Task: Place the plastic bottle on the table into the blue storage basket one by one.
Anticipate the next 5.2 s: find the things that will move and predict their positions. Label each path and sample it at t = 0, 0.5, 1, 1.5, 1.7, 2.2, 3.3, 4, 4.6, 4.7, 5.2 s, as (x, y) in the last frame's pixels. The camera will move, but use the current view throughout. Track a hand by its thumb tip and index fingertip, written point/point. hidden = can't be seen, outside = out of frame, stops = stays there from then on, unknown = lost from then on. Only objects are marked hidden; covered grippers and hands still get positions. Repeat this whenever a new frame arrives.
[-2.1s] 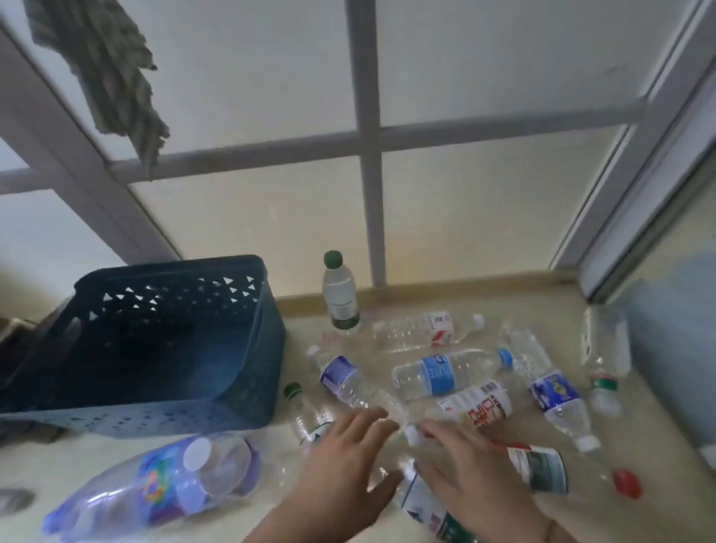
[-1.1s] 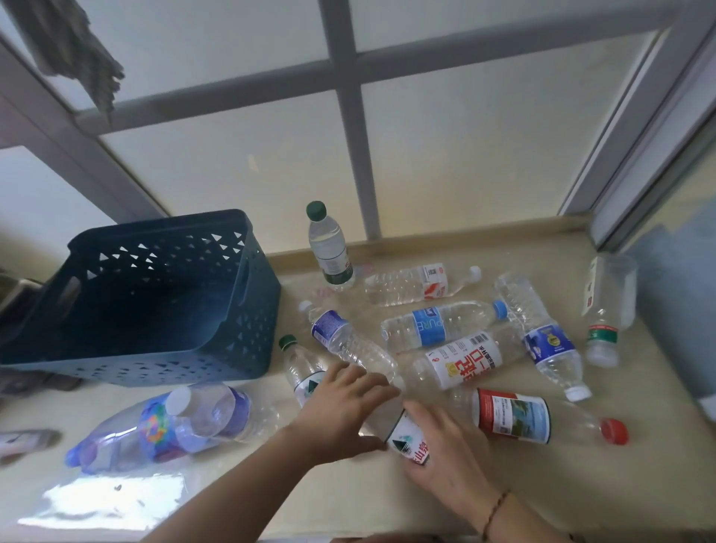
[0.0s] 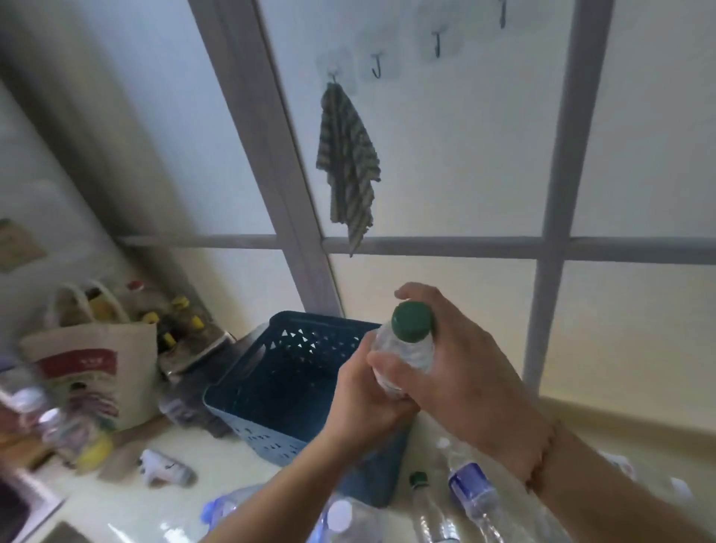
green-capped water bottle with green and white label: (403, 353) (277, 342) (275, 336) (284, 347) stops
green-capped water bottle with green and white label: (480, 388) (480, 388) (480, 388) (480, 388) (480, 388) (480, 388) (436, 290) (311, 359) (311, 352) stops
left hand: (429, 380)/(408, 351) (289, 357)/(288, 345) (289, 349)/(296, 351) (297, 334)/(300, 330) (312, 382)/(321, 376) (432, 535)/(426, 481) (449, 254)/(423, 249) (309, 336)/(294, 332) (309, 335)/(307, 305) (304, 333)/(301, 307) outside/(325, 491)
right hand: (370, 354)/(396, 300) (265, 343)/(273, 322) (270, 330)/(273, 305) (300, 338)/(301, 320) (335, 376)/(332, 360) (461, 455)/(456, 439) (409, 302)/(448, 265) (300, 364)/(314, 342) (315, 363)/(329, 338) (319, 361)/(330, 340) (360, 517)/(344, 481)

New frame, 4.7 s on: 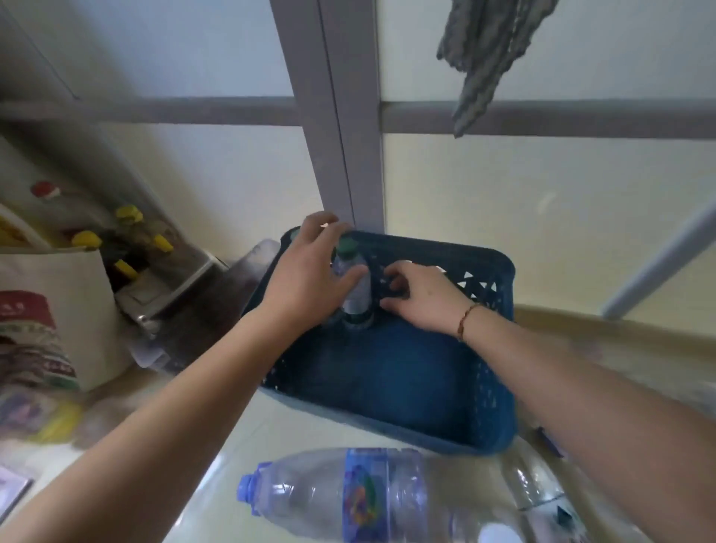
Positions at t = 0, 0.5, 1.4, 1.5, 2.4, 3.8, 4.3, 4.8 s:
white-capped bottle with purple label: (487, 531) (487, 531) (446, 302) (409, 293) (391, 287) (380, 280) stops
green-capped water bottle with green and white label: (541, 498) (541, 498) (541, 498) (541, 498) (541, 498) outside (658, 423) (444, 285)
left hand: (363, 269)/(350, 227) outside/(471, 519) (466, 334)/(429, 276) (421, 320)/(400, 284) (396, 321)/(383, 340) outside outside/(649, 414) (441, 308)/(425, 308)
right hand: (380, 304)/(385, 272) outside/(514, 515) (449, 307)/(463, 232) (401, 303)/(412, 247) (383, 285)/(406, 245) outside outside (441, 295)/(444, 243)

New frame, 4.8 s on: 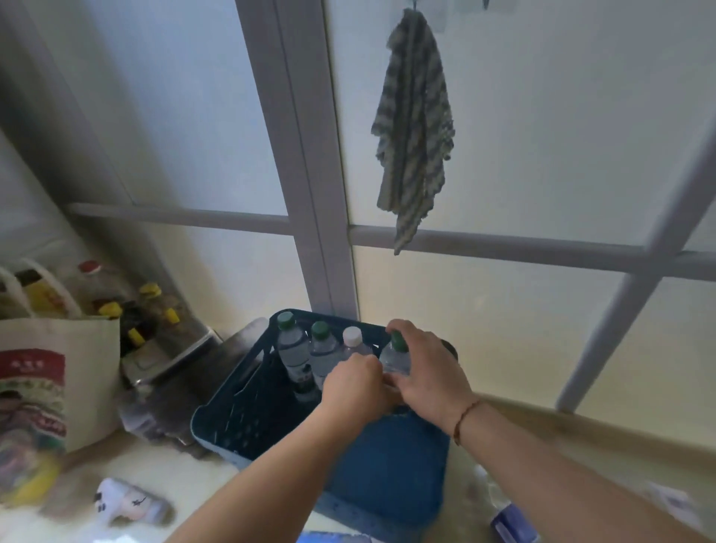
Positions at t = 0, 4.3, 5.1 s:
left hand: (387, 383)/(374, 382) (268, 376)/(275, 340) outside
right hand: (385, 371)/(386, 328) (283, 372)/(292, 350) outside

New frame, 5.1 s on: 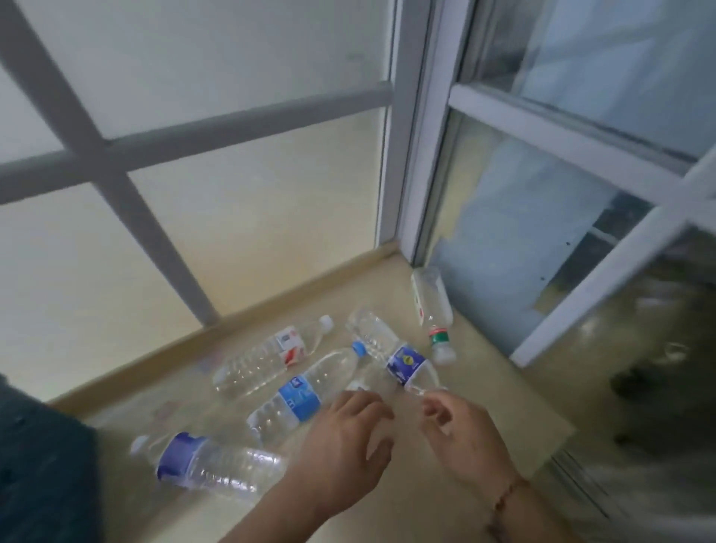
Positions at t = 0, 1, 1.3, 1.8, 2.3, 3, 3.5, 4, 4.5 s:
white-capped bottle with dark blue picture label: (401, 358) (400, 317) (279, 325) outside outside outside outside stops
white-label bottle with red characters: (369, 386) (369, 386) (369, 386) (369, 386) (369, 386) (369, 386) (369, 386) (355, 407) (320, 395)
left hand: (389, 443)/(394, 421) (413, 349)/(376, 308) (314, 354)/(250, 302) outside outside outside outside (322, 499)/(306, 453) (339, 463)/(269, 380)
right hand: (415, 417)/(415, 403) (395, 293)/(403, 286) (232, 285)/(244, 226) outside outside outside outside (359, 467)/(330, 423) (307, 441)/(313, 362)

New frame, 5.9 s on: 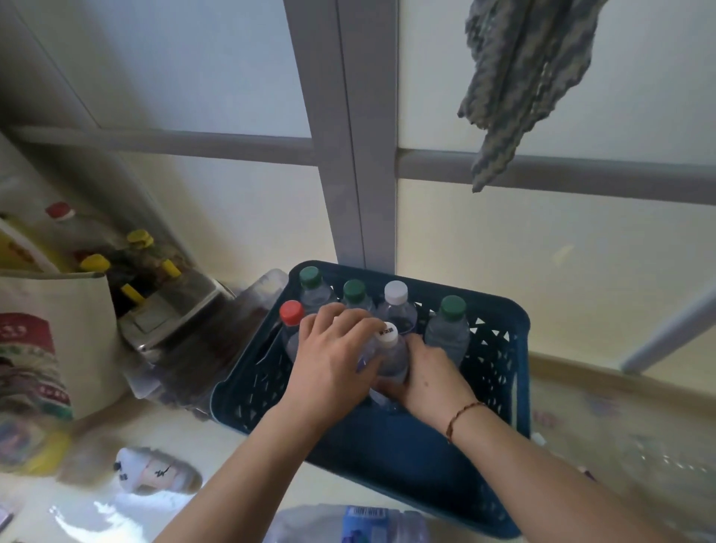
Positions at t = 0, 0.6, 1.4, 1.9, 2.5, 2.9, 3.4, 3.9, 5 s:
white-capped bottle with dark blue picture label: (343, 359) (343, 359) (343, 359) (343, 359) (343, 359) (343, 359) (341, 365) (335, 381) (310, 403)
blue-capped bottle with light blue label: outside outside outside outside (300, 392) (271, 386) (282, 388) (283, 390) (269, 401)
left hand: (375, 356)/(378, 329) outside outside outside (289, 346)/(280, 305) (272, 391)/(278, 357) (249, 378)/(285, 345) (256, 372)/(283, 348) (271, 423)/(310, 382)
right hand: (369, 380)/(394, 345) (655, 501)/(660, 472) outside outside (252, 402)/(288, 331) (262, 393)/(268, 371) (319, 346)/(331, 310) (321, 371)/(332, 341) (292, 429)/(310, 380)

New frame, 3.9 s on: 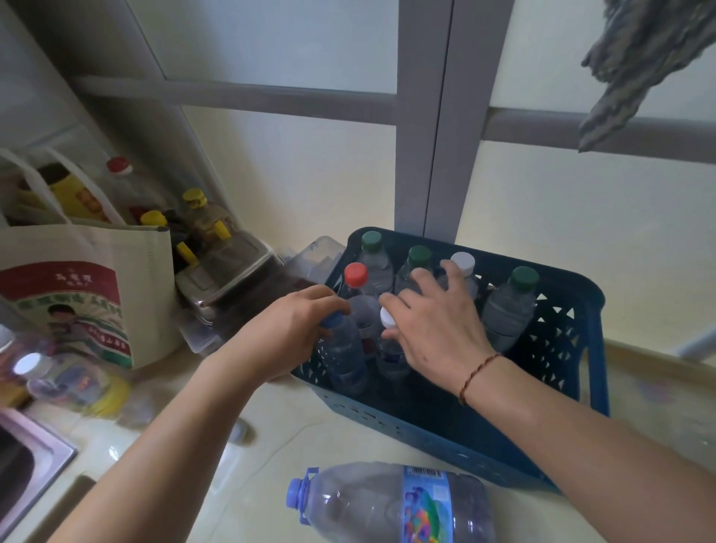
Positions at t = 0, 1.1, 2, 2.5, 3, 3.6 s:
white-capped bottle with dark blue picture label: (392, 347) (372, 364) (381, 377) stops
white-capped bottle with purple label: (654, 487) (654, 487) (695, 469) outside (424, 380) (454, 380)
left hand: (323, 330)/(349, 309) (347, 376)/(382, 341) outside outside (449, 406)/(459, 324) (580, 400)/(549, 351)
right hand: (389, 333)/(398, 305) (365, 385)/(377, 340) outside unknown

